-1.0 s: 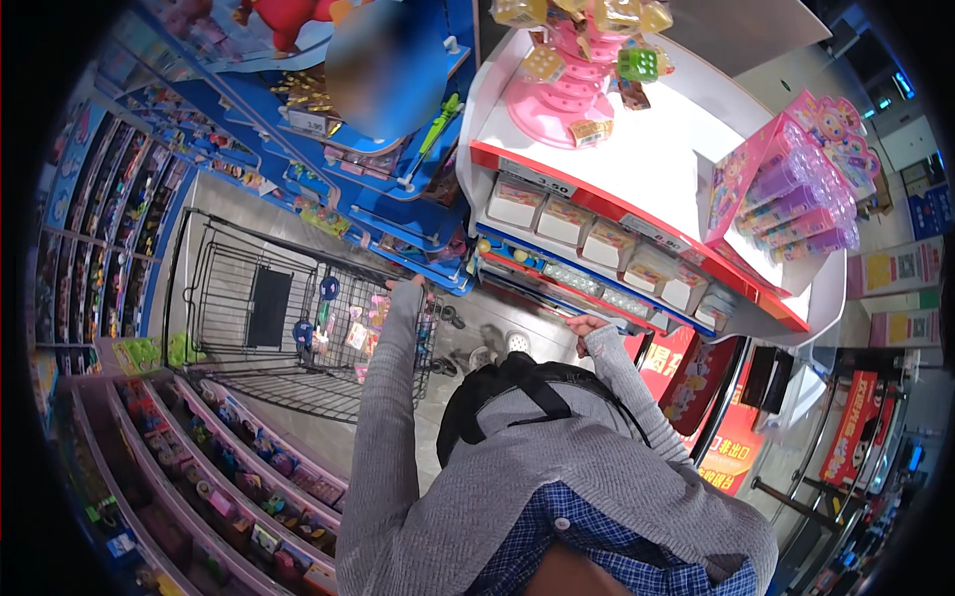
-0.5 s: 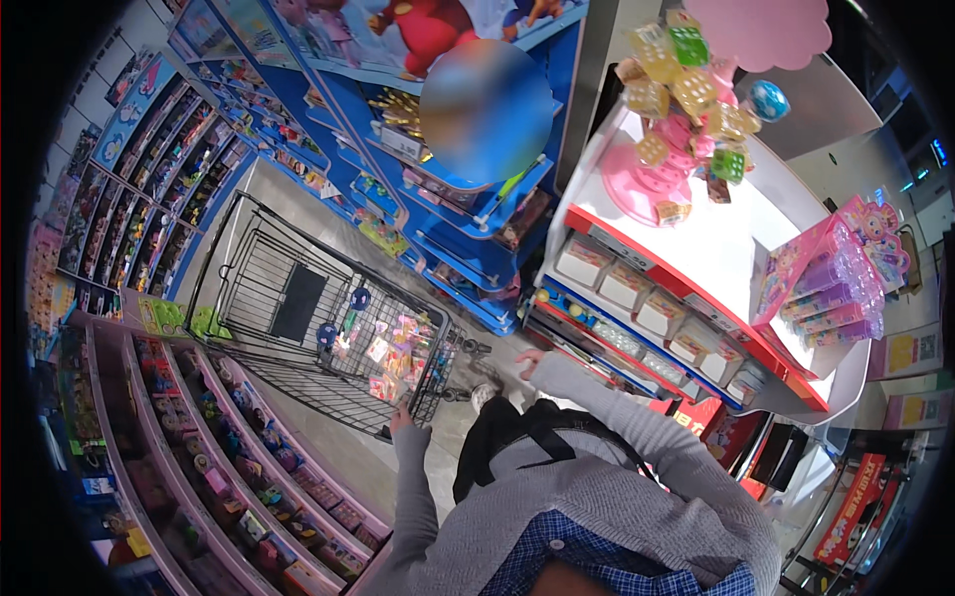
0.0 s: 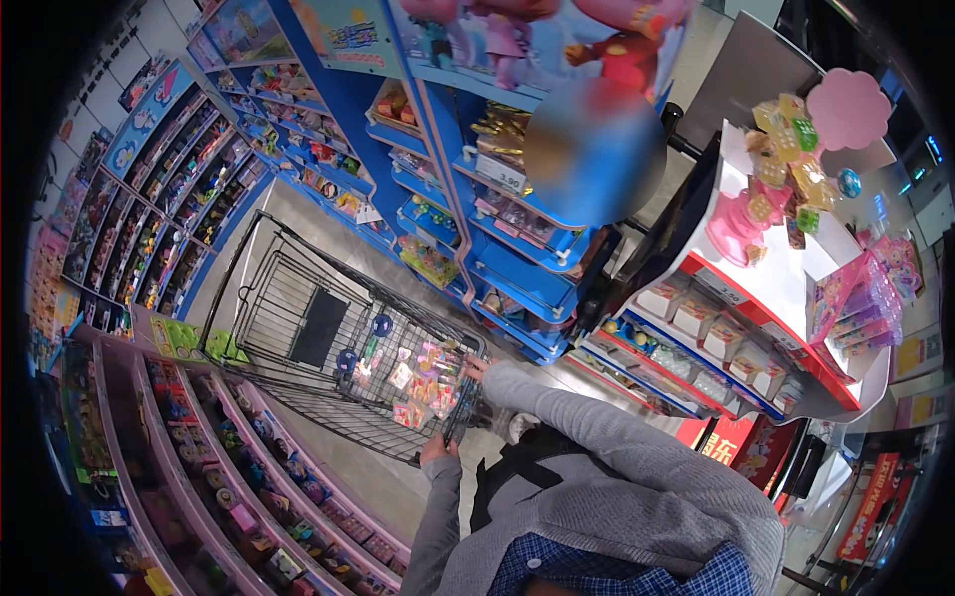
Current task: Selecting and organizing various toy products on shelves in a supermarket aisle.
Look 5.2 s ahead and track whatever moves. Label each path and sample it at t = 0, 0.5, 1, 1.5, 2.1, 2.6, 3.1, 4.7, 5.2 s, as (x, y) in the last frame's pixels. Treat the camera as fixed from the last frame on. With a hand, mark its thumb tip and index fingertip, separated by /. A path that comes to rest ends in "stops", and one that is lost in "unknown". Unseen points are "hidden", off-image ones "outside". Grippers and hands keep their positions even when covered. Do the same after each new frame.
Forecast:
black wire shopping cart: (349, 343) (314, 302) (285, 280) (281, 270) (287, 272) (290, 276) (296, 267) stops
left hand: (454, 442)/(443, 442) (392, 390)/(383, 387) (339, 363)/(332, 355) (322, 340)/(319, 333) (335, 343)/(332, 337) (337, 349)/(334, 347) (350, 328)/(339, 316) (394, 255)/(408, 250) (398, 249)/(411, 249)
right hand: (494, 386)/(470, 374) (428, 336)/(407, 321) (377, 312)/(353, 294) (471, 350)/(475, 352) (531, 335)/(536, 335) (571, 253)/(579, 246) (559, 250)/(565, 240) (525, 220)/(538, 217) (429, 246)/(444, 242)

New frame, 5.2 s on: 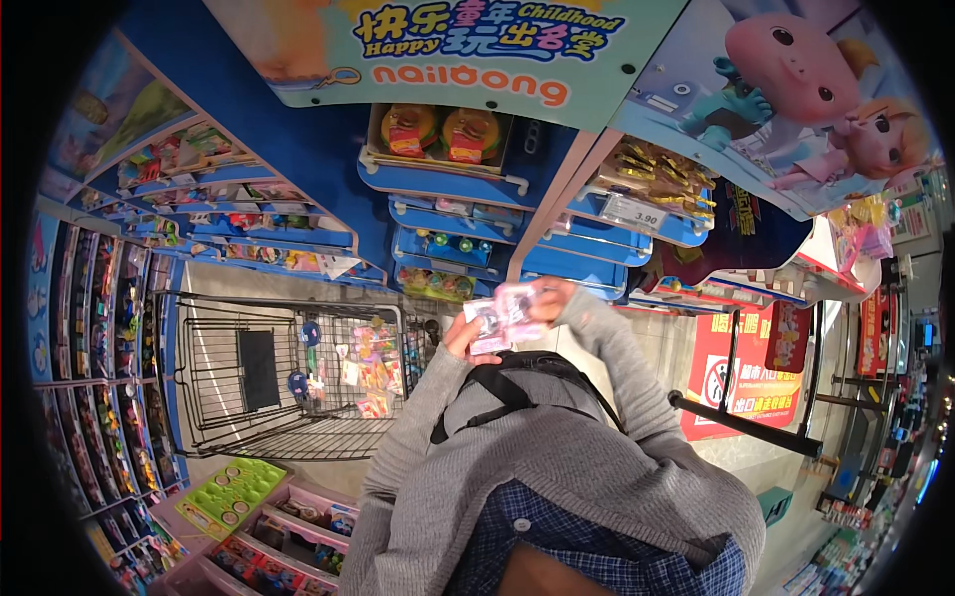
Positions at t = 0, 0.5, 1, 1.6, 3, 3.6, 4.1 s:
pink cartoon card pack: (480, 328) (484, 331) (472, 335) (456, 331) hidden hidden hidden
pink cartoon card pack: (519, 307) (485, 323) (470, 328) (456, 324) hidden hidden hidden
pink cartoon card pack: hidden hidden (582, 230) (489, 328) hidden hidden hidden
gold foil packet: hidden hidden hidden hidden (685, 197) (681, 197) (620, 268)
left hand: (478, 321)/(481, 307) (480, 332)/(476, 312) (472, 333)/(466, 317) (466, 336)/(443, 314) (390, 374)/(394, 375) (374, 339)/(373, 336) (419, 325)/(418, 307)
right hand: (535, 309)/(533, 290) (565, 216)/(566, 206) (596, 235)/(595, 226) (490, 344)/(492, 327) (552, 318)/(553, 311) (692, 218)/(700, 205) (626, 282)/(633, 268)

